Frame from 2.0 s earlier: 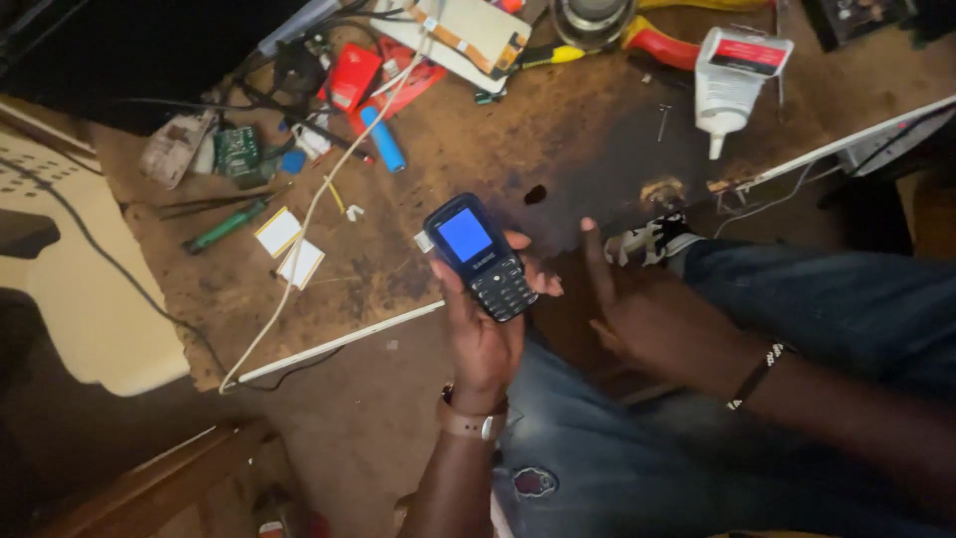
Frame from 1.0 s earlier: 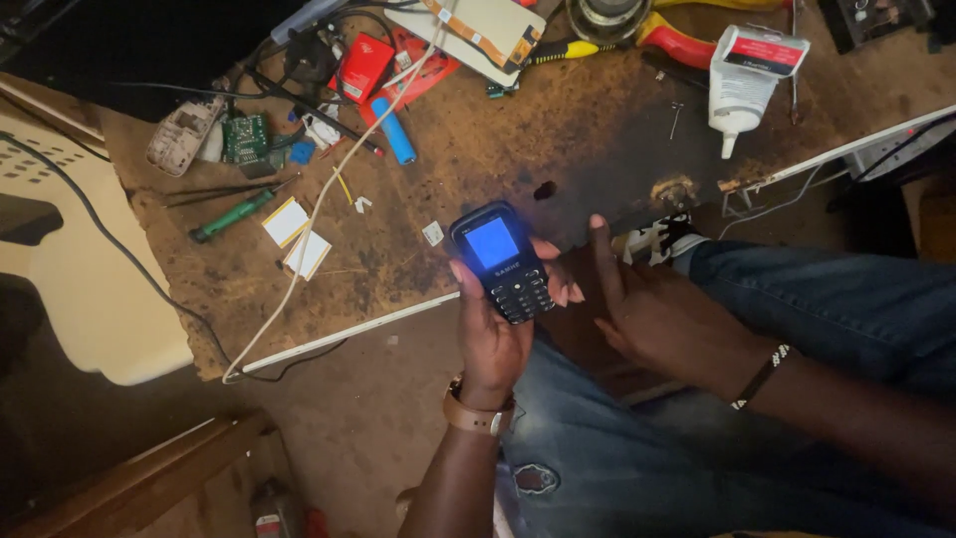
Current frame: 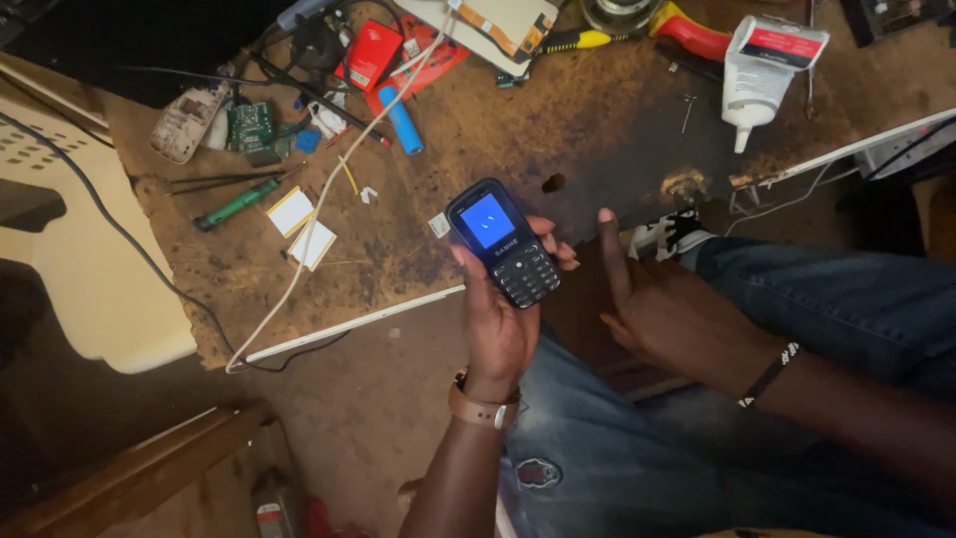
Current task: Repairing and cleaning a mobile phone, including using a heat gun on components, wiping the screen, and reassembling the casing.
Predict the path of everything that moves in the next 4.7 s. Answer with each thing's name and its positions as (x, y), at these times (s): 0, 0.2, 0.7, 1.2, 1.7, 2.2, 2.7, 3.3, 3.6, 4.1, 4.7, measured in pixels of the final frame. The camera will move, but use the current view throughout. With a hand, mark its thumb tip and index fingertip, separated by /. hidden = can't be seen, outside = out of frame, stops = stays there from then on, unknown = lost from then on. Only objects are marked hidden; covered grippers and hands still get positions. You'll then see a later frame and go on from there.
black keypad mobile phone: (503, 244) (503, 244) (502, 244) (516, 217) stops
left hand: (455, 251)/(548, 231) (454, 251)/(547, 231) (453, 250)/(547, 233) (462, 219)/(560, 207) stops
right hand: (604, 322)/(601, 220) (604, 321)/(602, 220) (605, 320)/(602, 219) (608, 240)/(593, 148) (597, 264)/(566, 215) (591, 270)/(571, 218) (591, 269)/(571, 220) (592, 270)/(570, 218) (592, 271)/(573, 222) (544, 287)/(526, 273) (558, 278)/(529, 268)

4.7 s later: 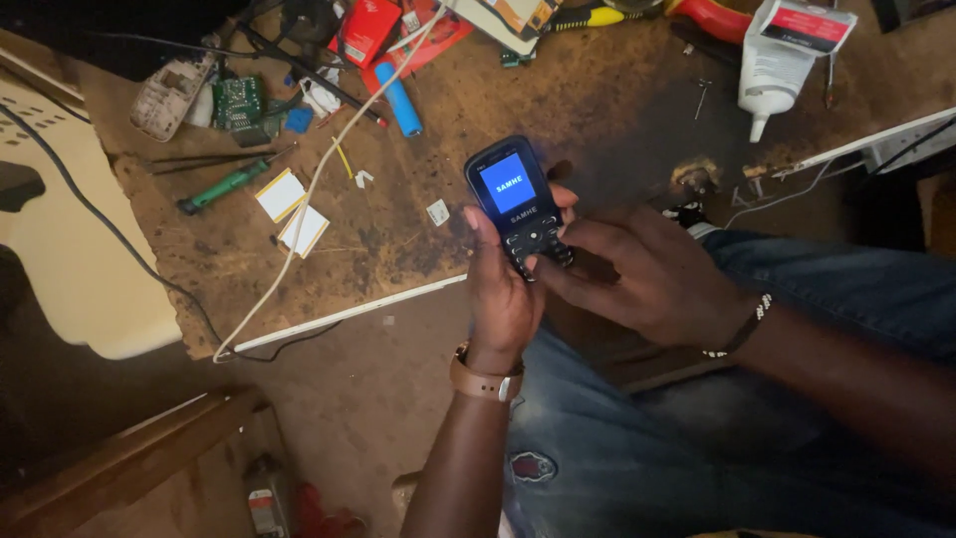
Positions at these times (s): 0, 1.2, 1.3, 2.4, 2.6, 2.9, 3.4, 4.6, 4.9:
right hand: (561, 273)/(532, 263) (562, 267)/(529, 260) (571, 266)/(532, 260) (578, 260)/(535, 260) (585, 263)/(536, 260) (570, 271)/(539, 263) (573, 272)/(541, 265) (577, 271)/(544, 261) (555, 268)/(553, 230)

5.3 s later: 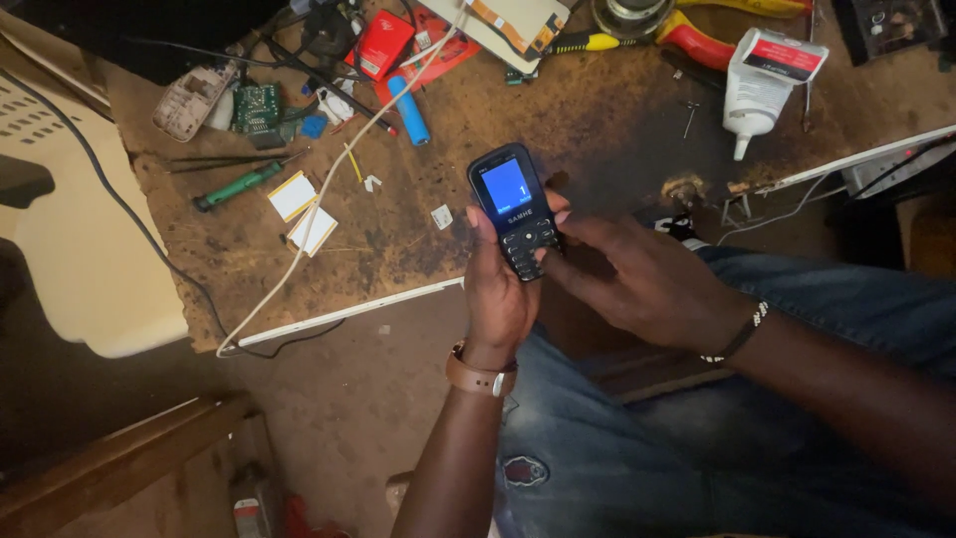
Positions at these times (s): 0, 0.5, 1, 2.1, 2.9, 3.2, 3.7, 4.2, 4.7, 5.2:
left hand: (465, 214)/(555, 201) (468, 213)/(553, 202) (466, 214)/(552, 203) (464, 213)/(548, 201) (463, 214)/(537, 196) (463, 212)/(539, 196) (463, 216)/(540, 196) (462, 216)/(540, 198) (461, 218)/(535, 196) (479, 227)/(575, 208)
right hand: (549, 267)/(542, 239) (565, 274)/(561, 232) (582, 275)/(555, 244) (572, 277)/(556, 242) (565, 283)/(537, 260) (567, 276)/(532, 272) (568, 285)/(531, 271) (568, 288)/(533, 272) (564, 285)/(532, 270) (572, 262)/(568, 244)

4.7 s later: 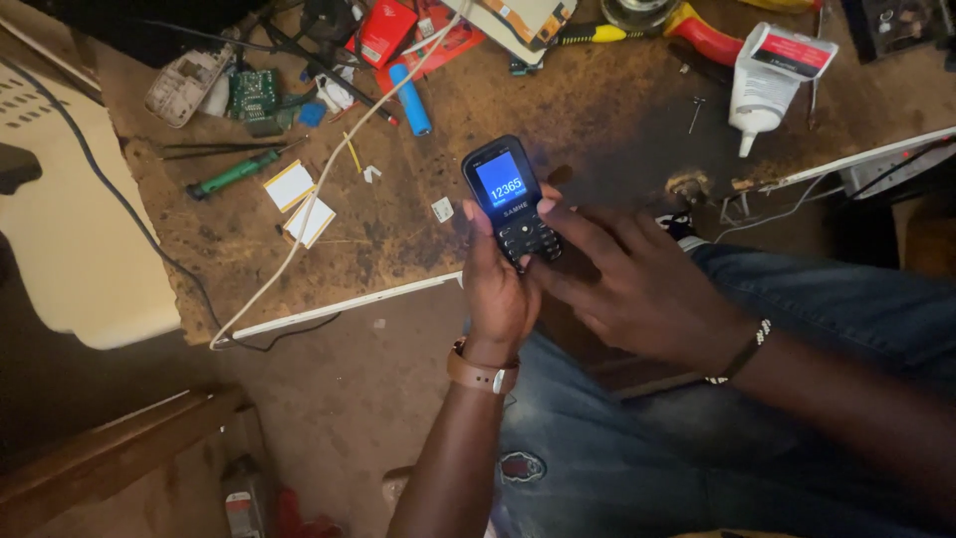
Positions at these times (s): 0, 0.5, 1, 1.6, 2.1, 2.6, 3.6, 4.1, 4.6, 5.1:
black keypad mobile phone: (511, 203) (534, 215) (550, 219) (553, 219) (547, 218) (553, 218) (541, 217) (543, 217) (559, 221) (576, 224)
left hand: (463, 210)/(539, 189) (482, 220)/(580, 202) (492, 224)/(598, 210) (497, 226)/(599, 216) (492, 225)/(598, 220) (494, 220)/(597, 215) (486, 212)/(594, 210) (489, 216)/(594, 215) (491, 213)/(610, 215) (519, 224)/(621, 215)
right hand: (566, 280)/(535, 264) (574, 257)/(570, 239) (559, 284)/(548, 231) (570, 275)/(558, 278) (593, 264)/(583, 285) (564, 291)/(544, 252) (577, 272)/(546, 269) (580, 267)/(561, 282) (592, 251)/(582, 286) (578, 259)/(566, 283)

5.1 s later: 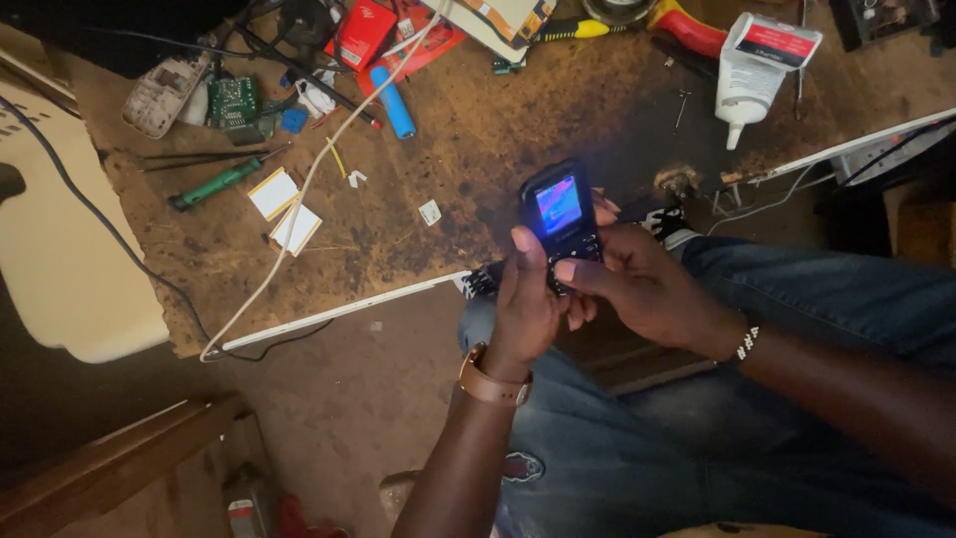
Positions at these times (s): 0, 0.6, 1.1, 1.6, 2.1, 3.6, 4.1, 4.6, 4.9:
black keypad mobile phone: (563, 227) (557, 209) (562, 200) (562, 201) (575, 200) (573, 189) stops
left hand: (504, 230)/(608, 216) (502, 219)/(599, 195) (533, 218)/(564, 163) (525, 219)/(560, 169) (553, 226)/(581, 189) (566, 227)/(503, 144) stops
right hand: (566, 262)/(555, 286) (569, 253)/(547, 244) (579, 240)/(545, 231) (578, 239)/(548, 238) (590, 228)/(565, 233) (589, 218)/(565, 205) (582, 219)/(561, 208) stops

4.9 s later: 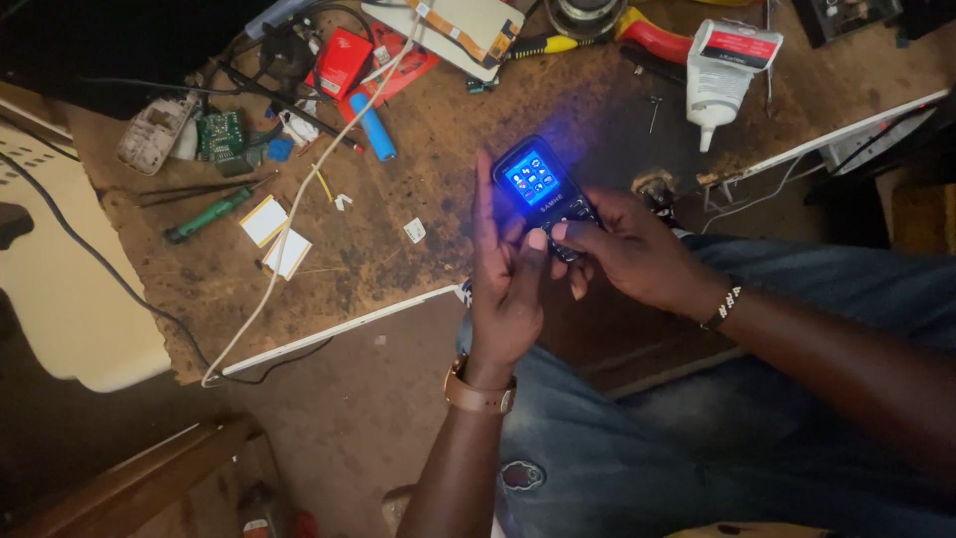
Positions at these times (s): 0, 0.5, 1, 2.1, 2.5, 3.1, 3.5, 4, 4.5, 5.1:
black keypad mobile phone: (547, 199) (546, 199) (545, 197) (544, 198) (544, 198) (540, 200) (505, 220) (518, 223) (522, 227) (527, 227)
black phone battery with green stripe: hidden hidden hidden hidden hidden hidden hidden (524, 248) (543, 225) (531, 257)
left hand: (536, 234)/(471, 159) (538, 235)/(473, 159) (535, 234)/(472, 158) (534, 234)/(475, 161) (536, 232)/(474, 156) (533, 236)/(469, 162) (515, 234)/(485, 162) (525, 255)/(502, 224) (495, 231)/(550, 218) (500, 229)/(546, 254)
right hand: (559, 228)/(541, 224) (561, 230)/(541, 221) (561, 226)/(544, 220) (579, 220)/(540, 205) (583, 226)/(545, 221) (574, 219)/(540, 237) (538, 302)/(512, 198) (556, 255)/(533, 216) (568, 220)/(559, 189) (545, 264)/(532, 224)

